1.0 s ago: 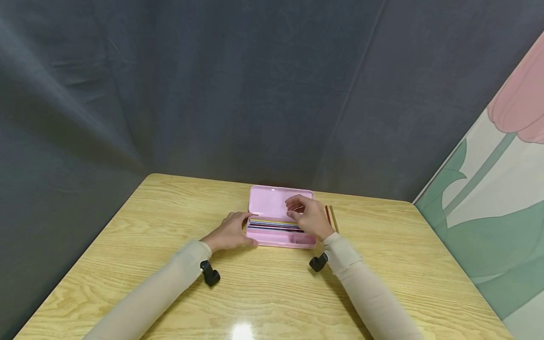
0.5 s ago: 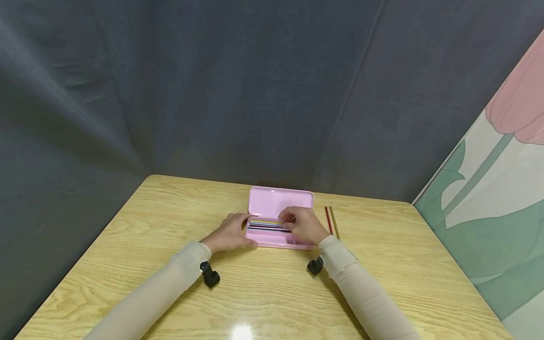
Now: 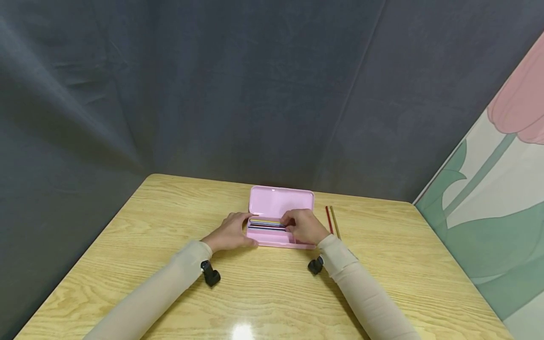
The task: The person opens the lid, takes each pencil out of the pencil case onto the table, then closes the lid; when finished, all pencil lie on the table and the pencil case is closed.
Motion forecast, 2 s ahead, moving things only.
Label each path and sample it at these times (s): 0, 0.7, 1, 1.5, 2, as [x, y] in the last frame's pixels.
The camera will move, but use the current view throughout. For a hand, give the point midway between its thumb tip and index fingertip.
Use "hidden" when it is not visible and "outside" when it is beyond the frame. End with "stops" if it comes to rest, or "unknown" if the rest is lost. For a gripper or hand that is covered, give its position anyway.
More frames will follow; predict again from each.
red pencil: hidden hidden [272, 224] [277, 220] [293, 195]
right hand: [290, 227] [291, 228] [291, 227] [291, 223] [304, 202]

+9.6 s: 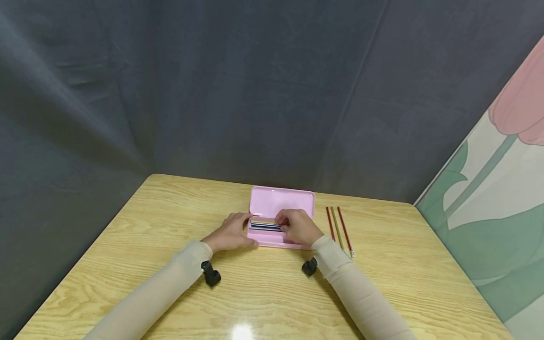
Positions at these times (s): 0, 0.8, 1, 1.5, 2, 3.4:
dark blue pencil: hidden hidden hidden [269, 226] [275, 220] [313, 202]
right hand: [285, 226] [287, 229] [286, 229] [287, 230] [286, 222] [317, 198]

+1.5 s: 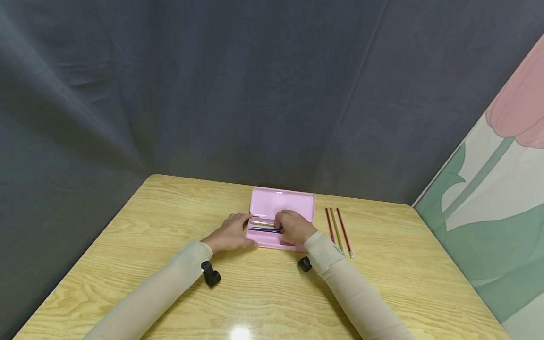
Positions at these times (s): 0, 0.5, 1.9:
dark blue pencil: [269, 227] [275, 220] [312, 203]
right hand: [286, 231] [285, 223] [317, 199]

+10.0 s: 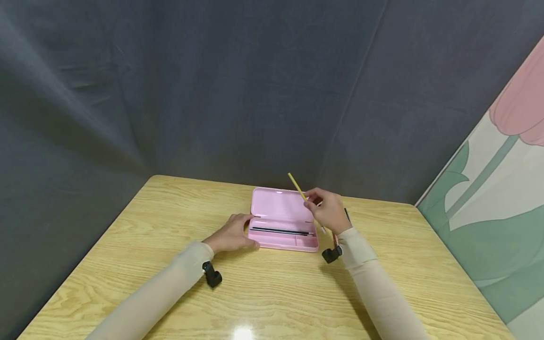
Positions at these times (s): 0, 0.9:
yellow pencil: [307, 201] [349, 198]
right hand: [310, 201] [353, 196]

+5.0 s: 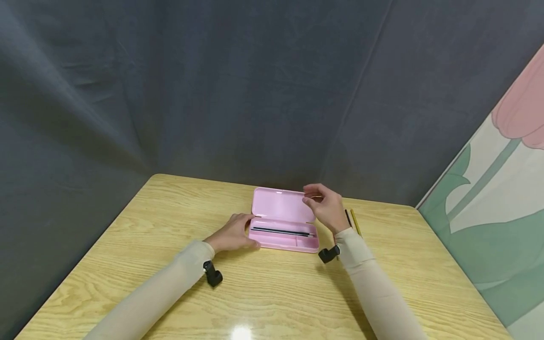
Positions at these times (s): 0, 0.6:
right hand: [310, 195] [289, 208]

